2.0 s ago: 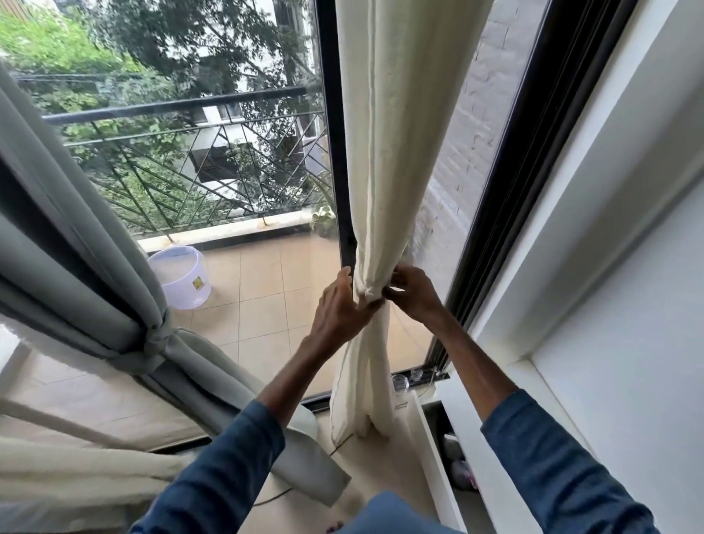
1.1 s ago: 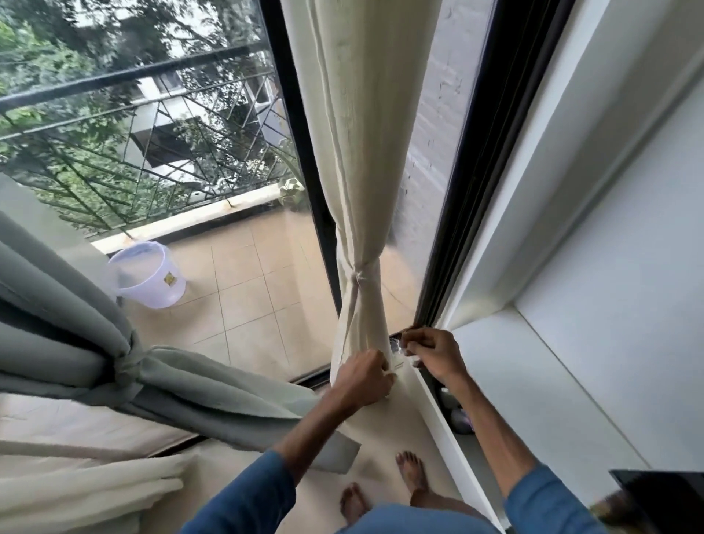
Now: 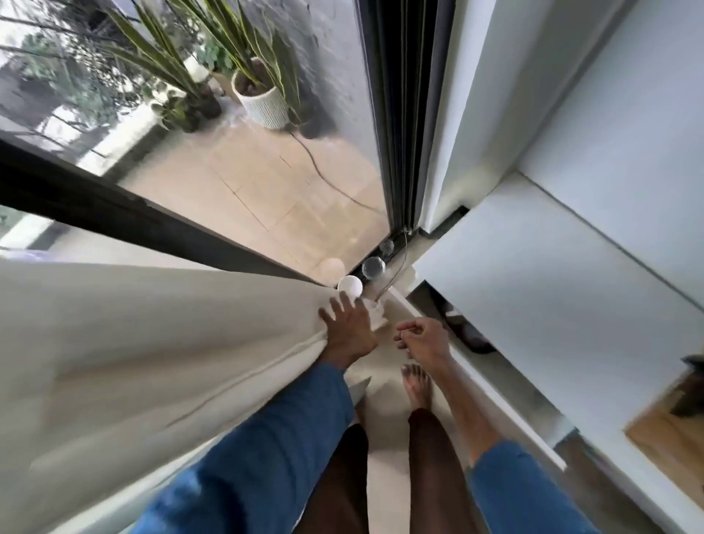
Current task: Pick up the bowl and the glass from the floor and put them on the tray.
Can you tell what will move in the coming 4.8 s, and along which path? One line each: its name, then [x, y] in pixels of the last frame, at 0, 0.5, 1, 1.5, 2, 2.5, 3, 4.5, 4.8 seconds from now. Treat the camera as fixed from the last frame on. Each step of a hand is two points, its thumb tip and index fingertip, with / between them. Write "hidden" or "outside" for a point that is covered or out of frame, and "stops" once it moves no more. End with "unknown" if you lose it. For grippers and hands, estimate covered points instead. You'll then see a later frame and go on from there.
white sheer curtain: [143, 358] [176, 384] [219, 361] [248, 318] [274, 294] stops
white bowl: [350, 287] [350, 287] [350, 287] [350, 287] [355, 294] [369, 301] [373, 304] outside outside
shallow clear glass bowl: [373, 268] [373, 268] [373, 268] [373, 268] [373, 268] [373, 268] [372, 269] [386, 495] outside
left hand: [372, 333]/[353, 298] [308, 361]/[300, 360] [333, 322]/[332, 325] [347, 305]/[348, 307] [347, 291]/[347, 294] [365, 280]/[360, 288] [369, 279]/[371, 284] [364, 492]/[357, 502] outside
right hand: [410, 337]/[398, 333] [377, 349]/[367, 346] [359, 311]/[357, 318] [352, 294]/[355, 303] [362, 304]/[360, 309] [372, 312]/[368, 319] [376, 315]/[372, 320] outside outside

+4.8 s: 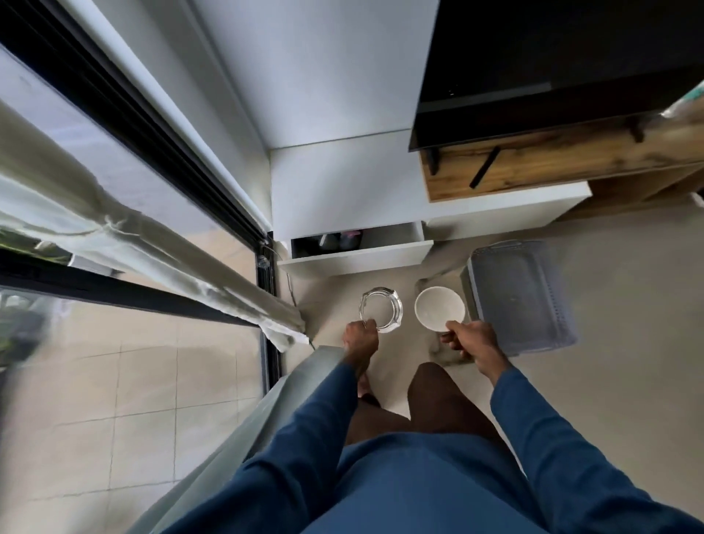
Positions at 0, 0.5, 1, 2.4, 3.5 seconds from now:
white bowl: [439, 308] [519, 292] [543, 266] [528, 260] [528, 260]
shallow clear glass bowl: [381, 309] [475, 310] [519, 281] [490, 267] [490, 267]
left hand: [372, 316]/[376, 336] [464, 324]/[466, 334] [518, 290]/[520, 301] [509, 293]/[510, 295] [337, 316]/[343, 315]
right hand: [448, 328]/[446, 336] [526, 306]/[524, 316] [548, 278]/[546, 285] [536, 279]/[525, 289] [352, 295]/[350, 296]

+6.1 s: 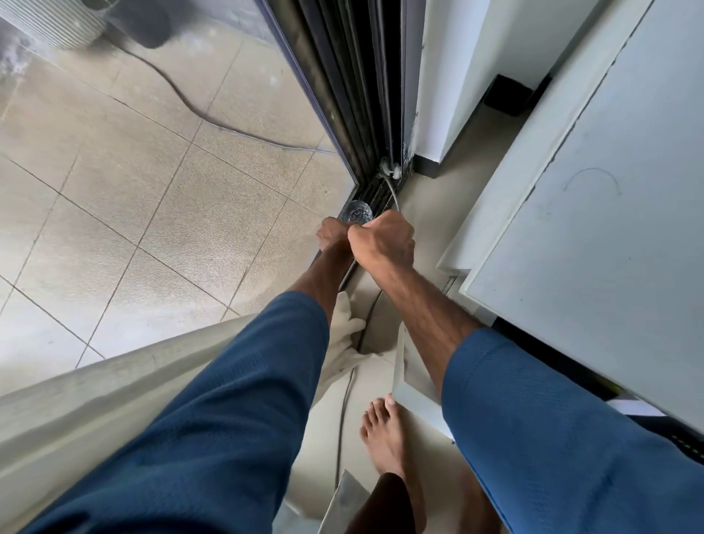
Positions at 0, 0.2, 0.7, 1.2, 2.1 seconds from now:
small clear drinking glass: [356, 214] [354, 222] [318, 158] hidden hidden
left hand: [355, 363]/[352, 342] [346, 233]/[337, 241] [300, 242]/[307, 285] unknown
right hand: [356, 229]/[366, 225] [360, 238]/[368, 237] [357, 202]/[370, 204] unknown

